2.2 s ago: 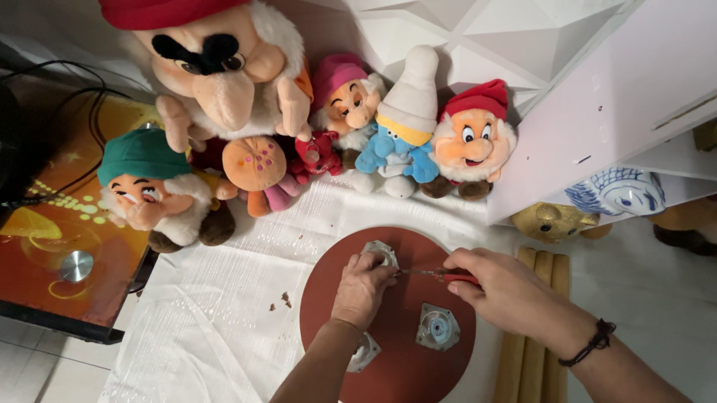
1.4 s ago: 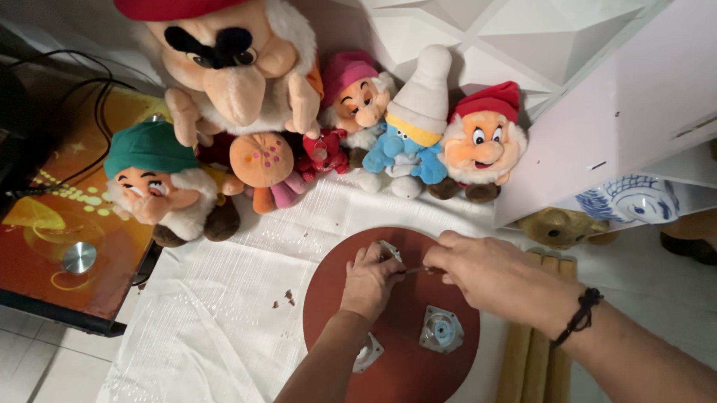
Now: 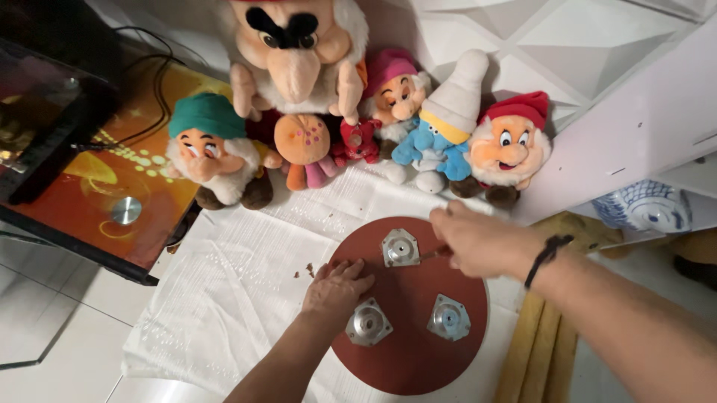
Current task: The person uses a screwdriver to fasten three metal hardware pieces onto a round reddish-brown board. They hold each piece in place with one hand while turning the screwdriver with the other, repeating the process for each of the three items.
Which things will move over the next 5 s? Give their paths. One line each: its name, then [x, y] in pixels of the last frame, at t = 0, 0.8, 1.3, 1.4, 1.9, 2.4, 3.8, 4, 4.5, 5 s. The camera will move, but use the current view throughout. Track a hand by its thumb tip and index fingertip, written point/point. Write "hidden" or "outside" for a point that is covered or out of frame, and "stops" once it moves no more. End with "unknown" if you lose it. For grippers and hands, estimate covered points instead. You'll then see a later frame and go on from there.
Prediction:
red-handled screwdriver: [441, 251] [431, 254] [424, 256] [427, 250] hidden hidden [431, 250] [428, 255] [427, 258] hidden
left hand: [357, 297]/[371, 278] [363, 291]/[361, 277] [346, 294]/[372, 277] [348, 292]/[370, 277] [343, 294]/[369, 279] [342, 297]/[367, 279] [347, 293]/[368, 279] [349, 295]/[368, 279] [349, 294]/[371, 278] [304, 265]/[311, 253]
right hand: [447, 259]/[441, 231] [428, 245]/[436, 231] [425, 250]/[437, 235] [426, 237]/[442, 238] [428, 261]/[441, 244] [424, 259]/[433, 247] [423, 239]/[440, 217] [438, 256]/[433, 244] [432, 261]/[442, 234] [424, 249]/[429, 238]

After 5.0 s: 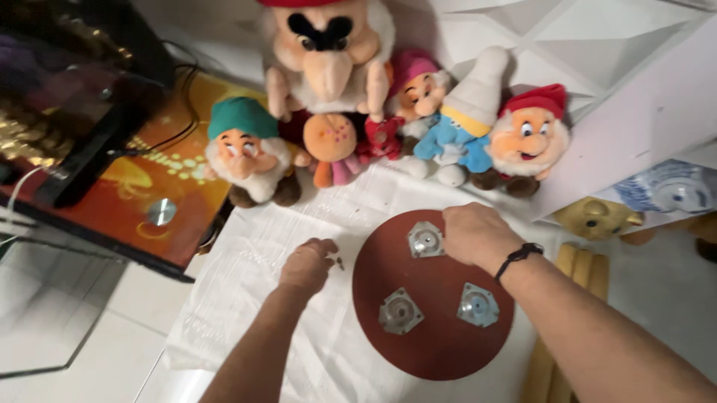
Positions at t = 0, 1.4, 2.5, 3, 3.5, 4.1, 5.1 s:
red-handled screwdriver: hidden [490, 289] [500, 252] [495, 238] [486, 233] [469, 220] [464, 215]
left hand: [329, 262]/[334, 250] [430, 233]/[437, 230] [436, 233]/[437, 231] [405, 242]/[418, 229] [401, 272]/[414, 247] stops
right hand: [448, 238]/[452, 228] [495, 303]/[494, 293] [504, 263]/[504, 257] [497, 250]/[500, 234] [487, 246]/[486, 226] [485, 232]/[480, 226] [464, 209]/[483, 203]

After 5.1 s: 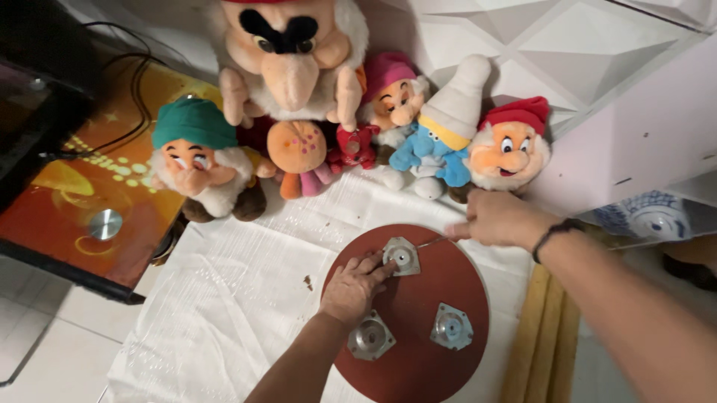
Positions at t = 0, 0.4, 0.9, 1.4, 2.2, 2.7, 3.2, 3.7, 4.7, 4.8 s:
red-handled screwdriver: [450, 236] [434, 243] [447, 235] [445, 228] [444, 235] [450, 232] [443, 233] [458, 236] [477, 266] [476, 264]
small dark screw: hidden hidden hidden hidden hidden hidden hidden [310, 260] [388, 242] [390, 242]
left hand: [380, 289]/[394, 262] [380, 284]/[393, 260] [338, 275]/[341, 256] [452, 237]/[447, 218] [436, 241]/[432, 227] [295, 276]/[290, 266] [314, 275]/[305, 269] [310, 263]/[310, 252] [383, 247]/[385, 234] [382, 248]/[383, 234]
right hand: [450, 231]/[471, 224] [436, 237]/[450, 222] [441, 219]/[456, 212] [449, 213]/[471, 203] [456, 237]/[462, 223] [457, 232]/[457, 214] [454, 236]/[457, 217] [462, 216]/[476, 228] [490, 265]/[490, 270] [484, 261]/[484, 265]

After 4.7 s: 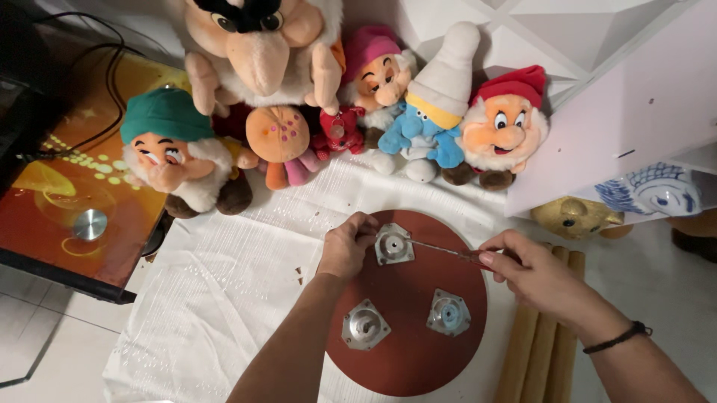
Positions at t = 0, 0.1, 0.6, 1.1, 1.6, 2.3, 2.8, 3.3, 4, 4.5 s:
red-handled screwdriver: [468, 255] [467, 253] [449, 248] [431, 231] [424, 228] [409, 229] [390, 226] [377, 227] [371, 228] [372, 219]
left hand: [373, 238]/[373, 224] [371, 239]/[372, 224] [374, 240]/[371, 220] [374, 241]/[368, 215] [372, 238]/[363, 212] [374, 238]/[364, 211] [370, 239]/[367, 215] [374, 238]/[375, 216] [378, 241]/[378, 216] [390, 231]/[386, 202]
right hand: [481, 254]/[483, 259] [475, 250]/[476, 254] [455, 249]/[458, 246] [437, 238]/[441, 226] [431, 236]/[431, 224] [427, 240]/[417, 231] [392, 225]/[400, 218] [393, 237]/[395, 223] [372, 212]/[383, 190] [383, 224]/[395, 204]

